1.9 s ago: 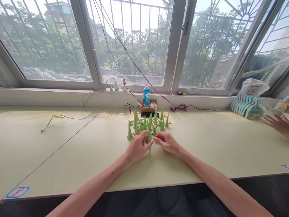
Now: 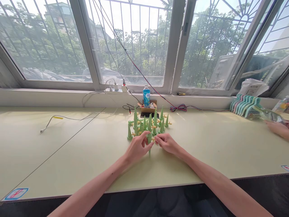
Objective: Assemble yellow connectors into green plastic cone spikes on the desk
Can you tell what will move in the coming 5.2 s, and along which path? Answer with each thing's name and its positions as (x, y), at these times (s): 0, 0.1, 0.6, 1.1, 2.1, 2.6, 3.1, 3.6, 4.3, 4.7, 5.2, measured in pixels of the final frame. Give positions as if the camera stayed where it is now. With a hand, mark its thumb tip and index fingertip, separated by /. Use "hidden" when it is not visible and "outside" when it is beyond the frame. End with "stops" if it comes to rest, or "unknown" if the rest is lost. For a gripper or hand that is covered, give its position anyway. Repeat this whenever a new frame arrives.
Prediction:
green plastic cone spike: (149, 140) (149, 140) (150, 141) (150, 141) (151, 142) (150, 142) (149, 141) (149, 141) (149, 138) (143, 133) (141, 129)
left hand: (153, 143)/(151, 135) (153, 143)/(151, 135) (152, 142)/(151, 135) (152, 143)/(151, 135) (153, 142)/(153, 136) (154, 143)/(152, 135) (153, 143)/(152, 136) (153, 143)/(152, 136) (152, 141)/(153, 139) (148, 136)/(139, 143) (144, 133)/(140, 140)
right hand: (155, 137)/(159, 145) (155, 137)/(159, 146) (155, 137)/(159, 146) (155, 137)/(159, 146) (155, 135)/(159, 145) (155, 137)/(159, 145) (154, 137)/(159, 146) (154, 137)/(160, 146) (155, 134)/(159, 146) (158, 131)/(160, 141) (162, 127)/(163, 135)

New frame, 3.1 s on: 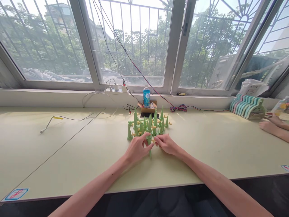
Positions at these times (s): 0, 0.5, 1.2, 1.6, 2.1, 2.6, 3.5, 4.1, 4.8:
green plastic cone spike: (149, 142) (149, 141) (149, 139) (143, 133) (141, 129) stops
left hand: (153, 143)/(152, 136) (153, 143)/(152, 136) (152, 141)/(153, 139) (148, 136)/(139, 143) (144, 133)/(140, 140) (145, 132)/(142, 133) (152, 144)/(154, 146) (152, 141)/(152, 142) (155, 142)/(154, 144)
right hand: (154, 138)/(159, 146) (154, 137)/(160, 147) (155, 134)/(159, 147) (158, 131)/(160, 141) (162, 127)/(163, 135) (160, 131)/(161, 134) (158, 142)/(157, 139) (158, 145)/(159, 143) (154, 146)/(157, 145)

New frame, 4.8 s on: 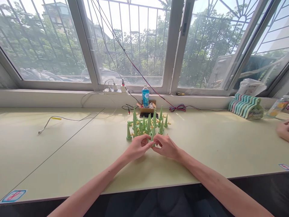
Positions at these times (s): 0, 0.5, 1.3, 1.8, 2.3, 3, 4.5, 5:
yellow connector: hidden hidden (161, 138) (160, 138) (160, 138) (160, 139) (153, 138) (153, 140)
left hand: (155, 142)/(154, 144) (155, 143)/(154, 145) (153, 146)/(150, 147) (151, 146)/(149, 146) (152, 144)/(148, 147) (152, 144)/(148, 148) (151, 139)/(145, 144) (150, 139)/(145, 144)
right hand: (153, 146)/(156, 145) (148, 152)/(151, 138) (162, 132)/(164, 135) (162, 140)/(162, 139) (162, 141)/(161, 139) (162, 140)/(162, 140) (155, 139)/(154, 140) (154, 142)/(154, 143)

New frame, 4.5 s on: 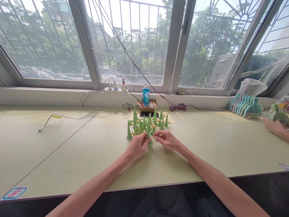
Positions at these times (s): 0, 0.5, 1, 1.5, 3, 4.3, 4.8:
left hand: (151, 138)/(145, 143) (150, 138)/(145, 143) (151, 139)/(146, 143) (150, 140)/(146, 144) (151, 137)/(151, 137) (152, 141)/(152, 136) (151, 138)/(151, 134)

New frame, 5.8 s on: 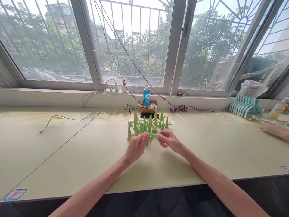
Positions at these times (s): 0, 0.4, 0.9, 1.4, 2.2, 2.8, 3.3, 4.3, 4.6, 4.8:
left hand: (148, 135)/(148, 144) (150, 134)/(151, 148) (152, 137)/(150, 148) (154, 140)/(150, 147) (153, 144)/(153, 144) (151, 138)/(148, 143) (152, 138)/(150, 150) (154, 143)/(151, 144) (154, 144)/(152, 143) (154, 144)/(155, 143)

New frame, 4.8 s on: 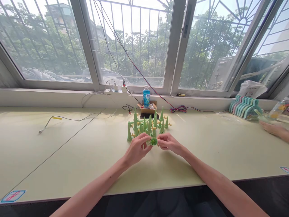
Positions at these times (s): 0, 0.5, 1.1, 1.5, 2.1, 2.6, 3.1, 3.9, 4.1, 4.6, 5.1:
left hand: (154, 144)/(155, 143) (150, 146)/(152, 141) (151, 138)/(148, 153) (153, 140)/(147, 153) (154, 145)/(147, 149) (154, 147)/(155, 143) (154, 146)/(156, 138) (151, 137)/(152, 153) (153, 139)/(152, 152) (155, 142)/(151, 154) (156, 146)/(150, 149)

